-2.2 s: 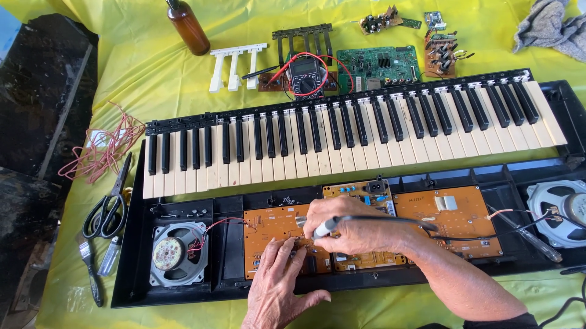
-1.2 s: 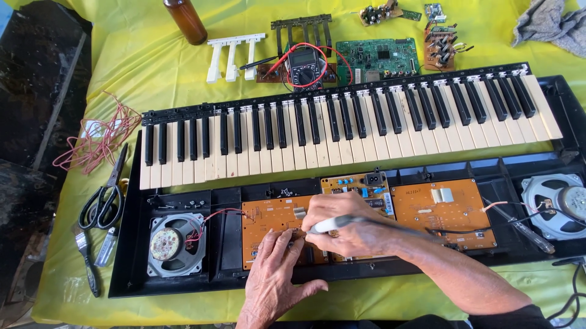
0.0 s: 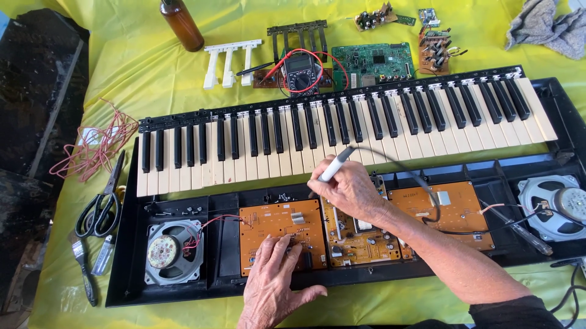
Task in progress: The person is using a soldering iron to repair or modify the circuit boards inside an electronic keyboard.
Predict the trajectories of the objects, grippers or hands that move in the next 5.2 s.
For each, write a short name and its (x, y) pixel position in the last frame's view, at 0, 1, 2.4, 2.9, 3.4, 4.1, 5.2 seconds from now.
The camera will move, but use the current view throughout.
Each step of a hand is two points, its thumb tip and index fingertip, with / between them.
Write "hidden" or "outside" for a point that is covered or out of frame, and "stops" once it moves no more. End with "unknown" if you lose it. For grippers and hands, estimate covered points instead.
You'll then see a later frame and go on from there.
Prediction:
soldering iron with white handle: (329, 172) (319, 159) (321, 161) (314, 169) (306, 190) (316, 176) (311, 191)
right hand: (311, 181)/(317, 187) (306, 174)/(311, 176) (302, 171)/(307, 177) (294, 183)/(300, 185) (290, 199)/(298, 198) (295, 188)/(300, 187) (299, 194)/(308, 196)

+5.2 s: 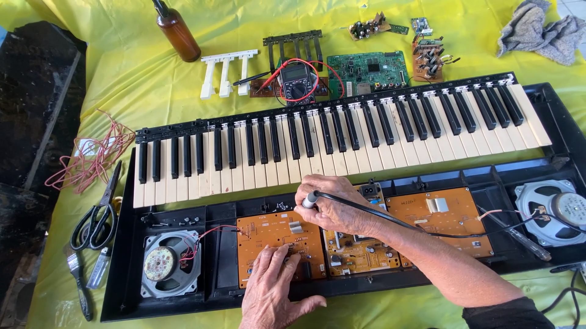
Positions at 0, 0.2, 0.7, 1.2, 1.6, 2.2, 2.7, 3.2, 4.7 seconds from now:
soldering iron with white handle: (309, 201) (314, 193) (318, 192) (320, 195) (317, 198) (306, 212) (303, 215) (320, 200) (263, 173)
right hand: (297, 205)/(307, 206) (299, 201)/(309, 203) (303, 198)/(315, 202) (308, 201)/(320, 205) (304, 203)/(314, 204) (304, 210)/(307, 208) (303, 216)/(306, 210) (296, 205)/(300, 200) (246, 193)/(247, 193)

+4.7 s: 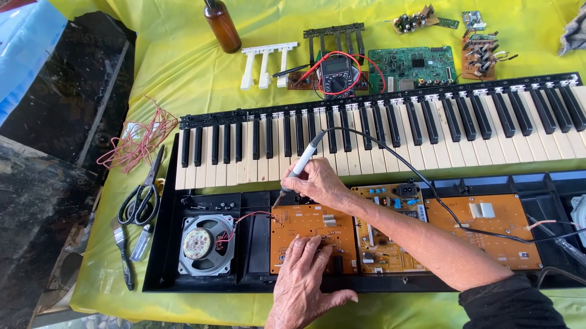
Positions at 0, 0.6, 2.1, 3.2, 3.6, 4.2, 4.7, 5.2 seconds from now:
soldering iron with white handle: (301, 164) (308, 169) (334, 196) (369, 237) (376, 236) (371, 231) (368, 229) (368, 235)
left hand: (359, 296)/(330, 244) (360, 297)/(329, 246) (361, 300)/(330, 246) (267, 285)/(272, 287) (271, 284)/(273, 278) (272, 285)/(277, 272) stops
right hand: (284, 183)/(285, 182) (289, 185)/(289, 188) (308, 209)/(311, 211) (334, 245)/(333, 235) (341, 245)/(340, 236) (342, 236)/(347, 236) (345, 231)/(350, 233) (348, 230)/(352, 233)

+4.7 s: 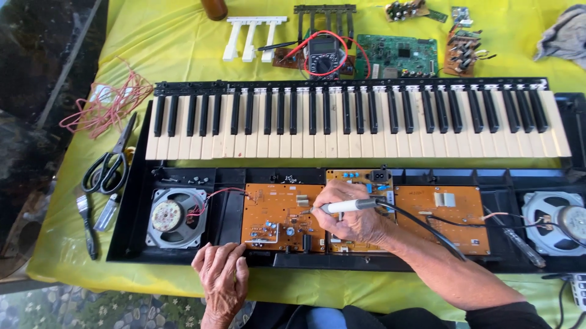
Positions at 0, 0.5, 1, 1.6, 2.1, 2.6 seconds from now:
left hand: (240, 257)/(247, 245) (241, 257)/(247, 245) (240, 257)/(246, 244) (209, 268)/(201, 248) unknown

